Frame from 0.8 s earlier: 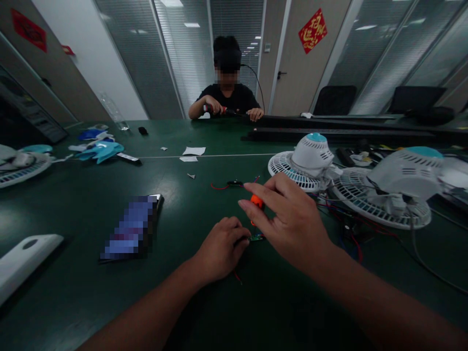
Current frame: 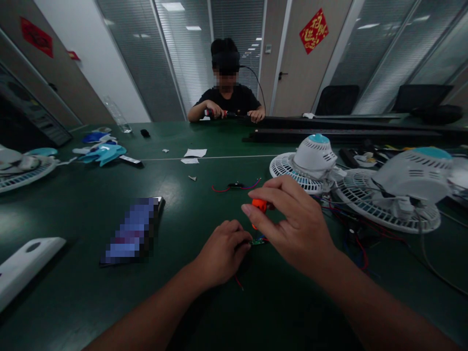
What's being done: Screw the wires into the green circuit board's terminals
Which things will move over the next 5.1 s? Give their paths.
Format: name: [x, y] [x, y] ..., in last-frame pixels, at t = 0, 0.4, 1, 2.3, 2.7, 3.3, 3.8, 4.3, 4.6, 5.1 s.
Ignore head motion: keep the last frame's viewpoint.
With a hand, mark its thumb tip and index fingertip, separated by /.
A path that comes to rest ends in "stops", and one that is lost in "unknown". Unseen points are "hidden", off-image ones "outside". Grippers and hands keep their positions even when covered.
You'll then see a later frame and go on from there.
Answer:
right hand: [251, 205]/[249, 196] [250, 206]/[248, 193] [256, 206]/[251, 186] [258, 203]/[252, 196] stops

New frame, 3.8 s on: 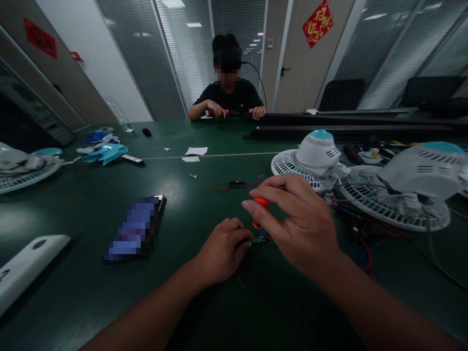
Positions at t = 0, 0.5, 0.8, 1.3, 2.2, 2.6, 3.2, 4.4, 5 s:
right hand: [252, 204]/[247, 198] [257, 201]/[249, 192] [250, 206]/[247, 194] [256, 203]/[248, 195] [255, 204]/[245, 200] [255, 208]/[246, 196] [257, 208]/[250, 204] [256, 205]/[247, 200] [246, 215]/[245, 208]

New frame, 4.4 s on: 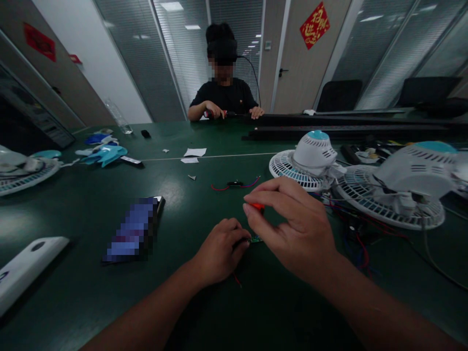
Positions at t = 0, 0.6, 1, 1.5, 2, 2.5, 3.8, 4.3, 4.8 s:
right hand: [252, 205]/[243, 200] [242, 214]/[241, 208] [246, 211]/[243, 202] [246, 211]/[250, 208] [251, 210]/[249, 208] [249, 208]/[247, 208] [248, 208]/[247, 206] [252, 208]/[246, 207] [247, 209]/[243, 203]

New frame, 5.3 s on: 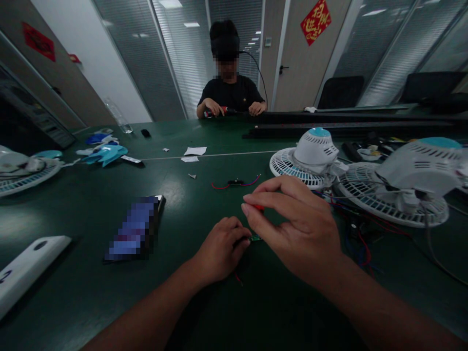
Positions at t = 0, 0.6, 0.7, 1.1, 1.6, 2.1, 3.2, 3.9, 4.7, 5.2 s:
right hand: [252, 203]/[243, 199] [245, 208]/[244, 201] [247, 206]/[243, 201] [251, 205]/[243, 204] [251, 206]/[244, 192] [250, 207]/[252, 206] [250, 206]/[256, 208] [252, 206]/[252, 206] [251, 206]/[251, 204] [253, 205]/[248, 204]

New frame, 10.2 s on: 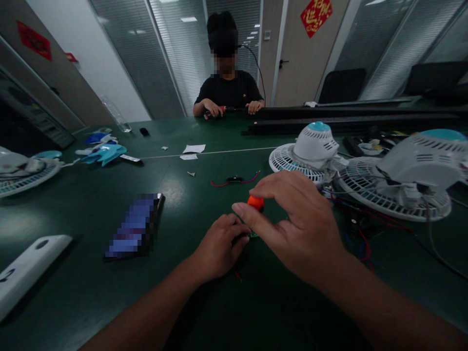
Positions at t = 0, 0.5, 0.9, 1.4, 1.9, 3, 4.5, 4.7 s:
right hand: [241, 205]/[249, 202] [249, 199]/[250, 197] [252, 198]/[248, 195] [242, 205]/[246, 197] [250, 200]/[247, 195] [255, 199]/[245, 192] [247, 200]/[243, 192] [249, 200]/[243, 192]

